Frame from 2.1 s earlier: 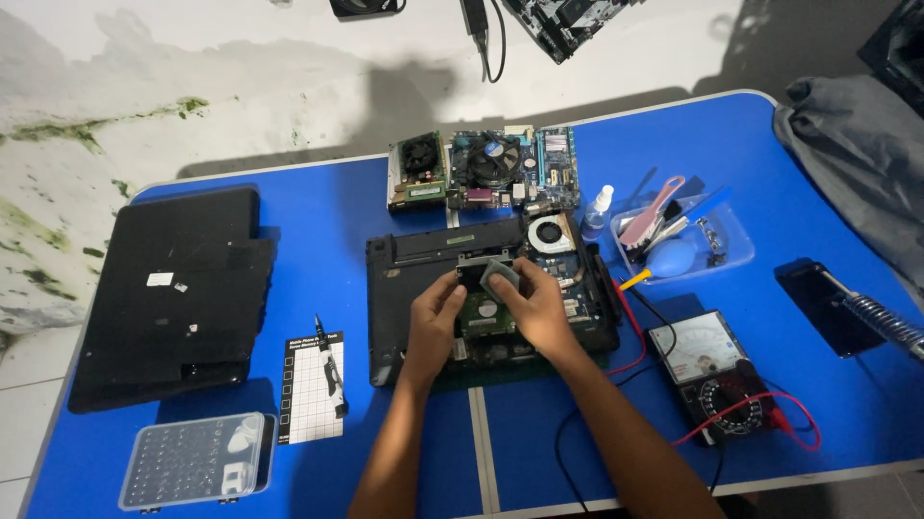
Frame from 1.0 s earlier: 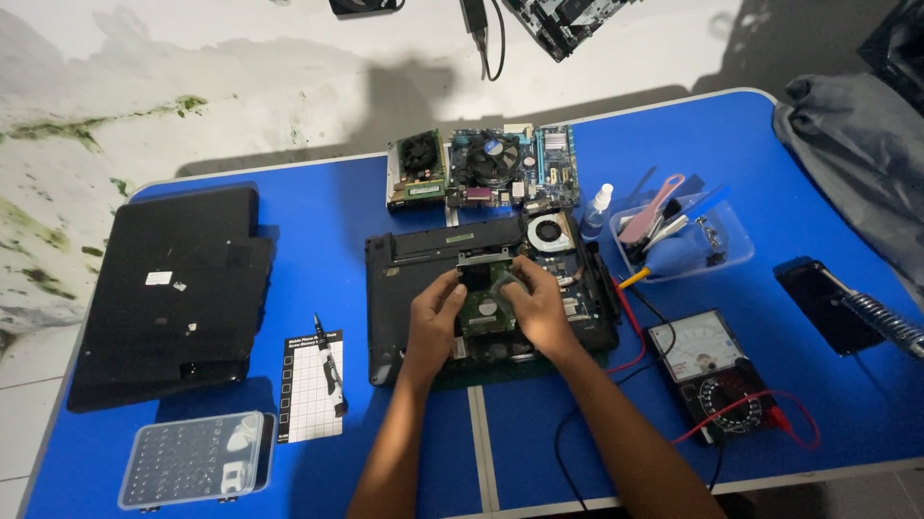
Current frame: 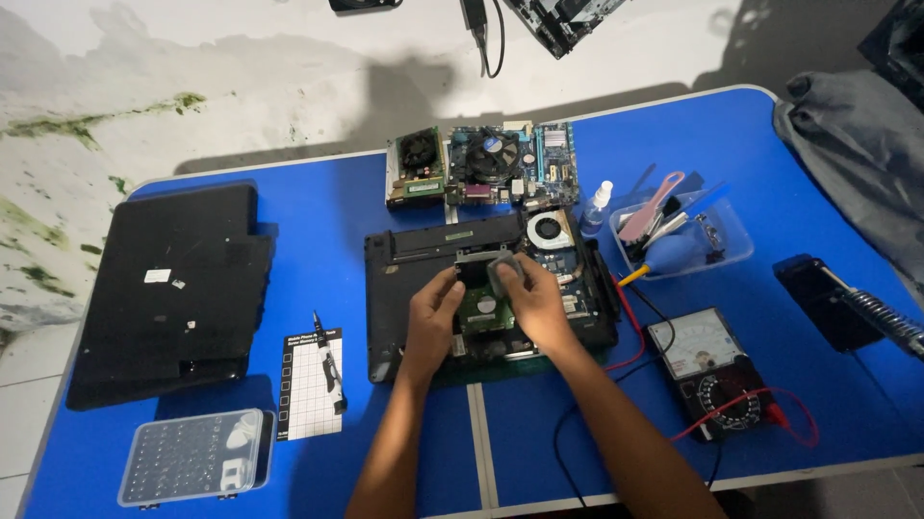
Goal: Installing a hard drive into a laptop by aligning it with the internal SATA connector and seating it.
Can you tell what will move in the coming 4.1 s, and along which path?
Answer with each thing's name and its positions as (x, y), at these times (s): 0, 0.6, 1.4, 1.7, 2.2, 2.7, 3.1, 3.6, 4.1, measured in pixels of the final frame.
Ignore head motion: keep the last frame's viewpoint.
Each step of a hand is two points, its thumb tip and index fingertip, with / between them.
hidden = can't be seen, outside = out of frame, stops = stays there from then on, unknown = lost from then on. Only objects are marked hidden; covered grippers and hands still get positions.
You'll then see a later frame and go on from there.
laptop hard drive with green circuit board: (484, 291) (490, 290) (488, 285) (479, 278) (474, 274) (471, 273) (473, 276) (466, 269) (459, 268)
small gray cleaning cloth: (504, 272) (490, 280) (498, 273) (509, 285) (518, 282) (488, 297) (482, 298) (476, 282) (475, 275)
left hand: (465, 279)/(466, 263) (462, 282)/(467, 265) (469, 286)/(468, 264) (457, 279)/(462, 257) (447, 274)/(449, 255) (443, 275)/(448, 255) (449, 275)/(456, 255) (440, 272)/(449, 251) (435, 272)/(430, 253)
right hand: (501, 264)/(493, 280) (475, 284)/(497, 283) (472, 286)/(518, 249) (488, 279)/(505, 275) (492, 271)/(512, 273) (481, 295)/(477, 293) (471, 298)/(483, 282) (471, 290)/(473, 290) (472, 288)/(474, 281)

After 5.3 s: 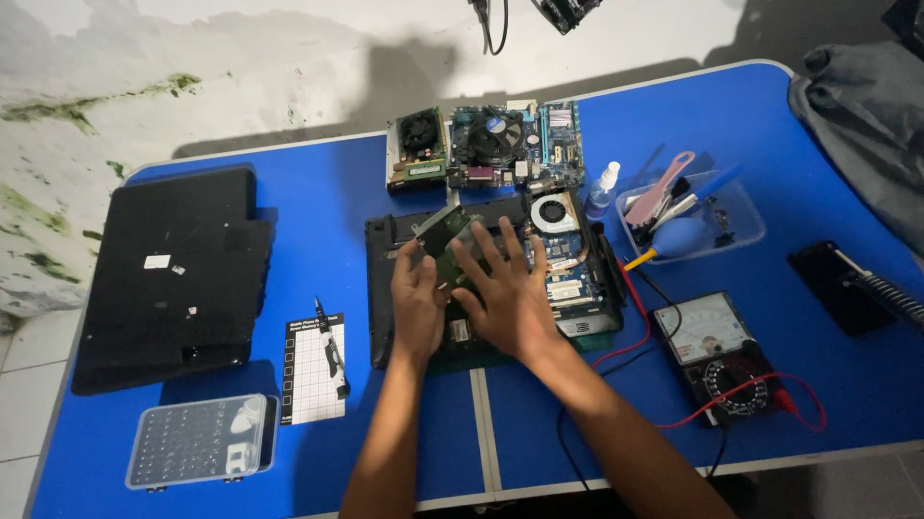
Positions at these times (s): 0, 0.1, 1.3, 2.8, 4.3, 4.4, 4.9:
laptop hard drive with green circuit board: (453, 251) (453, 251) (466, 260) (485, 264) stops
small gray cleaning cloth: (469, 258) (464, 257) (466, 238) (483, 250) (481, 252) (484, 249) (489, 254)
left hand: (425, 258)/(422, 235) (427, 257)/(421, 236) (453, 262)/(461, 246) (461, 265)/(470, 246) (459, 266)/(469, 248) stops
right hand: (452, 291)/(453, 246) (446, 303)/(445, 255) (452, 293)/(451, 247) (475, 281)/(486, 239) (468, 283)/(475, 244) (475, 279)/(482, 239) (478, 273)/(490, 238)

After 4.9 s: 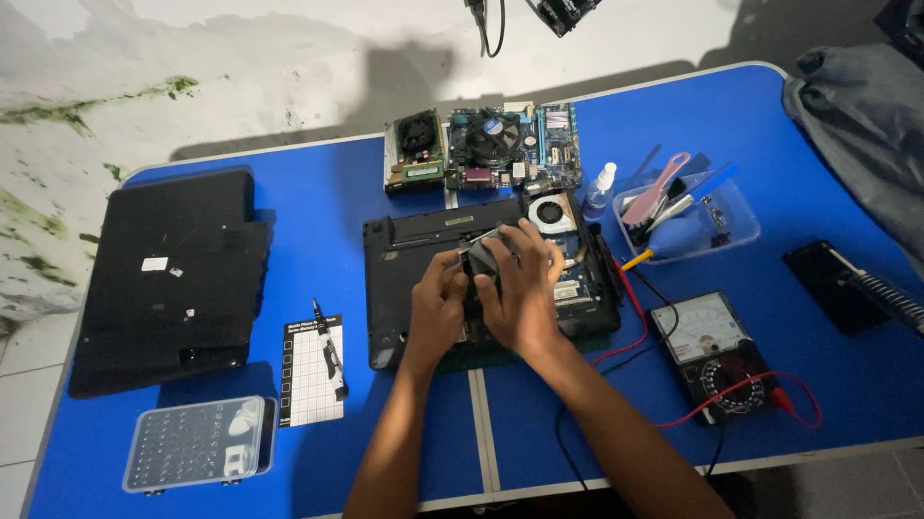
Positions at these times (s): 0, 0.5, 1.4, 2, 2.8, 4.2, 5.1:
laptop hard drive with green circuit board: (487, 268) (487, 268) (487, 265) (486, 267) (484, 267) (466, 260) (468, 260)
small gray cleaning cloth: (485, 255) (484, 252) (477, 256) (475, 261) (471, 266) (481, 239) (463, 247)
left hand: (460, 271)/(470, 254) (461, 268)/(472, 252) (462, 271)/(473, 248) (464, 276)/(471, 249) (462, 279)/(469, 252) (441, 262)/(443, 241) (446, 266)/(454, 247)
right hand: (475, 274)/(486, 240) (470, 284)/(477, 251) (461, 292)/(466, 245) (458, 297)/(462, 253) (465, 294)/(461, 255) (469, 283)/(471, 245) (454, 298)/(456, 250)

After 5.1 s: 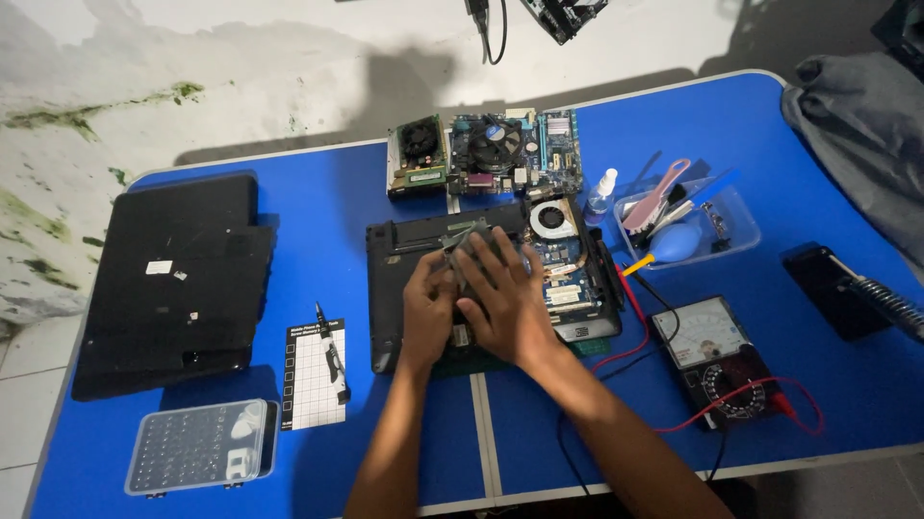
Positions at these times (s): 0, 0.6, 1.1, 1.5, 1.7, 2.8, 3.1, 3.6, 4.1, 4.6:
small gray cleaning cloth: (466, 251) (467, 255) (457, 271) (454, 274) (455, 275) (461, 263) (464, 259) (466, 253) (480, 242) (483, 241)
left hand: (449, 270)/(458, 251) (446, 265)/(454, 243) (441, 267)/(445, 247) (429, 263)/(448, 243) (425, 262)/(447, 242) (437, 267)/(459, 245) (441, 269)/(464, 254) (449, 272)/(475, 262) (449, 272)/(471, 255) (451, 271)/(477, 270)
right hand: (457, 301)/(459, 254) (453, 305)/(458, 256) (447, 316)/(448, 269) (448, 315)/(445, 270) (444, 320)/(442, 272) (442, 321)/(448, 267) (443, 318)/(448, 265) (452, 303)/(454, 259) (463, 294)/(471, 247) (467, 293)/(477, 245)

